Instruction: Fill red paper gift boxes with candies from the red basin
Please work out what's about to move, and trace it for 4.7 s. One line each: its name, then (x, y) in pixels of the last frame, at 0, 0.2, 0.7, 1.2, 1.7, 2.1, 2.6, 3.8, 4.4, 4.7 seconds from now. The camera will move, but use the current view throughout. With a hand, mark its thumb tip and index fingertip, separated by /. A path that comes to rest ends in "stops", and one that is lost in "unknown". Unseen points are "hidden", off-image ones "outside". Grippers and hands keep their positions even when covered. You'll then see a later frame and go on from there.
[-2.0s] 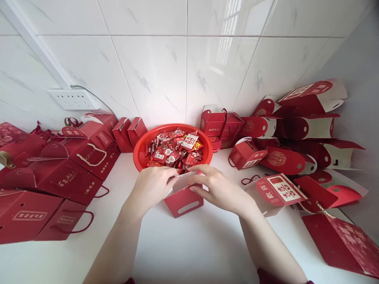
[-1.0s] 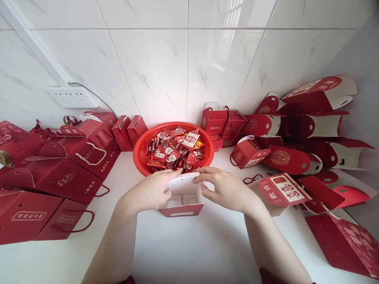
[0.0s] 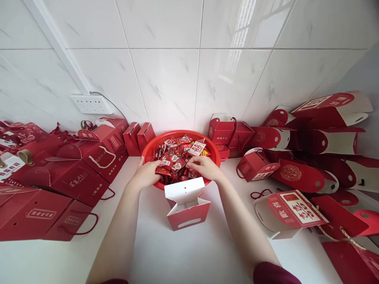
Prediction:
orange-red candy packet with gold print: (164, 168) (165, 168) (186, 157) (186, 157) (185, 150) (183, 153) (186, 153) (186, 155) (187, 154) (183, 154)
left hand: (157, 176)/(168, 168) (163, 171)/(166, 169) (180, 154)/(182, 160) (189, 166)/(187, 161) (189, 164)/(183, 153) (186, 161)/(186, 160) (181, 155)/(180, 155) (188, 166)/(187, 162) stops
right hand: (188, 163)/(187, 167) (189, 164)/(188, 168) (184, 163)/(182, 162) (189, 161)/(187, 161) (193, 157)/(191, 149) (194, 157)/(196, 146) (187, 161)/(185, 161) (188, 159)/(185, 161) (190, 158)/(187, 159) (192, 155)/(190, 159)

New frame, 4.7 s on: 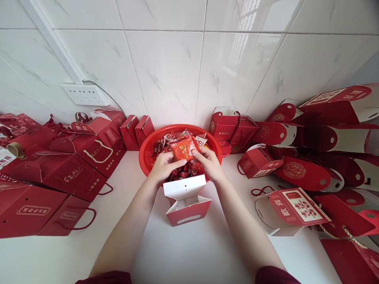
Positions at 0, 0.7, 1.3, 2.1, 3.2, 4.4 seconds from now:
orange-red candy packet with gold print: (184, 150) (180, 151) (182, 153) (187, 157) (183, 160) (184, 156)
left hand: (188, 162)/(189, 156) (188, 162)/(187, 158) (183, 155)/(183, 151) (183, 155)/(183, 154) (187, 162)/(183, 164) (187, 161)/(186, 156)
right hand: (193, 151)/(191, 155) (189, 157)/(188, 159) (188, 159)/(185, 155) (194, 154)/(190, 152) (187, 160)/(186, 159) (188, 159)/(185, 156)

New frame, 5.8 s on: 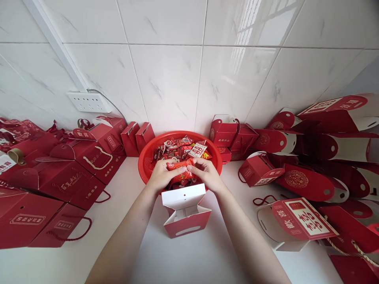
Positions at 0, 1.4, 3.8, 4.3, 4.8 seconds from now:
red paper gift box with white flap: (187, 213) (187, 213) (196, 222) (195, 220) (192, 217)
orange-red candy packet with gold print: (181, 168) (189, 168) hidden hidden hidden
left hand: (187, 170)/(179, 173) (185, 163)/(184, 160) (192, 235)/(179, 216) (184, 248)/(189, 218) (153, 162)/(157, 159)
right hand: (188, 166)/(190, 170) (194, 162)/(192, 163) (167, 213)/(170, 207) (186, 238)/(184, 235) (209, 165)/(204, 167)

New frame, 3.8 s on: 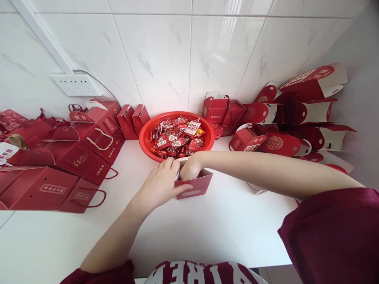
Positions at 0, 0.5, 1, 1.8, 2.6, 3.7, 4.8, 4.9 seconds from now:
red candy packet with white label: hidden hidden hidden (172, 141) (180, 140) (179, 136) (167, 148) (168, 148)
left hand: (191, 184)/(179, 174) (185, 190)/(187, 173) (152, 136)/(155, 134) (174, 140)/(174, 141) (179, 137)/(179, 139) (176, 134)/(178, 134) (169, 130)/(181, 132) (173, 133)/(182, 135)
right hand: (169, 174)/(171, 171) (187, 171)/(185, 172) (201, 133)/(197, 136) (184, 131)/(181, 139) (185, 130)/(187, 133) (185, 129)/(185, 133) (180, 139)/(173, 138) (178, 142)/(173, 137)

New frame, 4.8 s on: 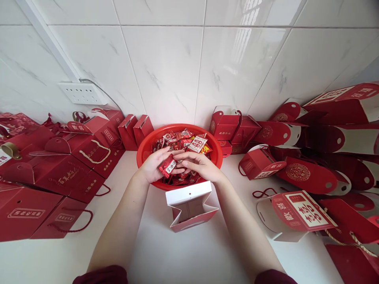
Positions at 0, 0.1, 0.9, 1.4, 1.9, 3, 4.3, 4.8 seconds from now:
red candy packet with white label: (168, 166) (169, 167) (196, 163) (201, 196) hidden (191, 211) stops
small pinkish-red patterned candy packet: hidden hidden hidden hidden hidden hidden (188, 163) (185, 153)
left hand: (172, 148)/(185, 151) (175, 152)/(186, 153) (182, 155)/(181, 151) (187, 191)/(171, 199) (184, 195)/(164, 197) (180, 173)/(185, 167) (193, 165)/(192, 163) (185, 154)/(183, 153)
right hand: (182, 163)/(175, 159) (180, 166)/(175, 158) (200, 161)/(198, 156) (198, 199)/(199, 202) (202, 199)/(202, 211) (189, 163)/(189, 168) (191, 158)/(194, 162) (190, 158)/(189, 155)

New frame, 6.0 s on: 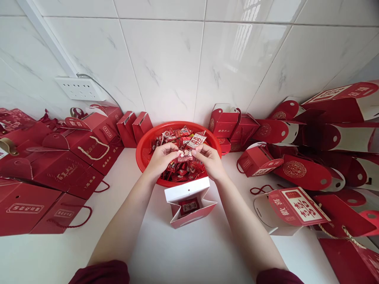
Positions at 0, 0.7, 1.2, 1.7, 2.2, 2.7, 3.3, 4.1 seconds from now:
left hand: (182, 152)/(179, 153) (180, 150)/(178, 153) (179, 151)/(177, 154) (183, 154)/(179, 159) (185, 155)/(180, 162) (184, 155)/(178, 162) (186, 157)/(182, 164) (189, 154)/(191, 155)
right hand: (193, 151)/(195, 154) (195, 149)/(197, 153) (194, 150)/(196, 154) (193, 152)/(195, 155) (193, 154)/(195, 157) (192, 155)/(196, 159) (194, 155)/(197, 161) (197, 151)/(195, 155)

